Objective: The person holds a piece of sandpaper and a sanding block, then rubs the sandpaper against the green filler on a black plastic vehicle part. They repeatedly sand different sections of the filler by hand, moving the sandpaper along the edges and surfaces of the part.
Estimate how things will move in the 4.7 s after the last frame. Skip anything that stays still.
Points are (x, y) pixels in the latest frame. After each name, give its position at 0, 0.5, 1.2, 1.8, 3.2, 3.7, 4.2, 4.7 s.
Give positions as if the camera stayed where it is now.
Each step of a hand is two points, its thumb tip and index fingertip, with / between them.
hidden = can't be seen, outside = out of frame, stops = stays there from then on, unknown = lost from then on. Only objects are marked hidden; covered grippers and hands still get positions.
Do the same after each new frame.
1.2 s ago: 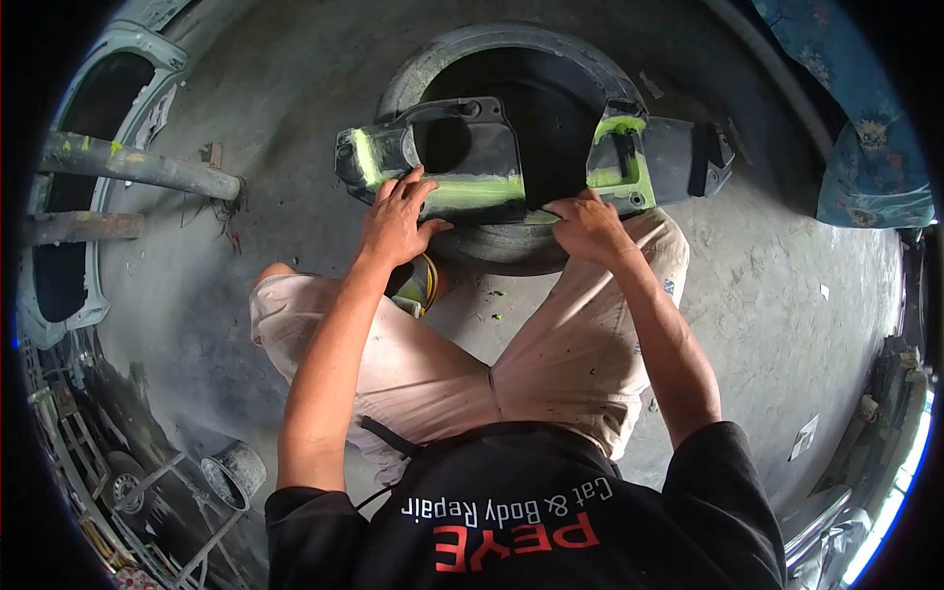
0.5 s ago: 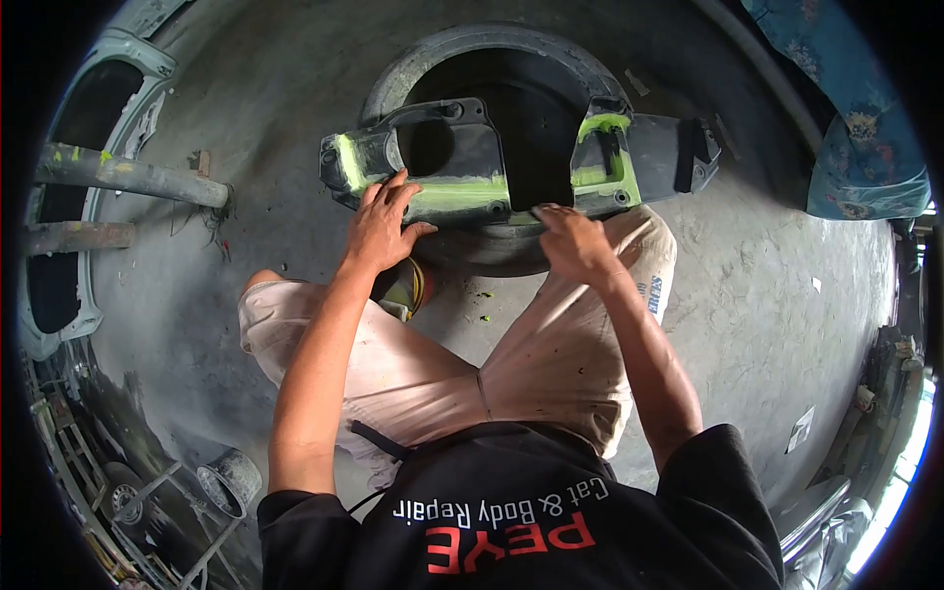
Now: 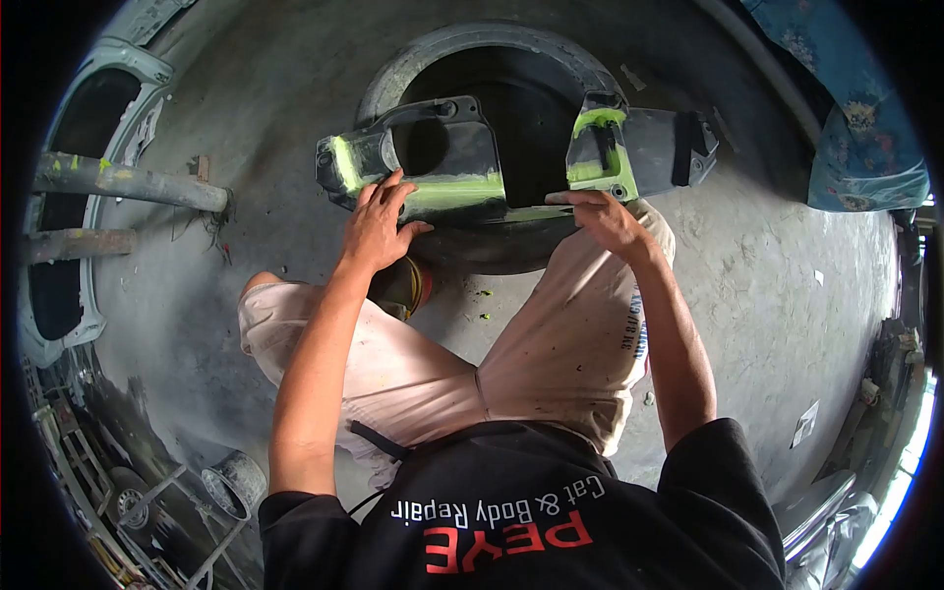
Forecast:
small folded piece of sandpaper: (561, 198) (531, 203) (572, 186) (526, 213) (548, 201) (549, 202) (514, 201) (550, 194)
right hand: (575, 215)/(551, 201) (555, 214)/(526, 196) (575, 203)/(572, 170) (518, 244)/(531, 233) (559, 221)/(561, 224) (553, 205)/(556, 211) (522, 205)/(532, 207) (548, 200)/(549, 197)

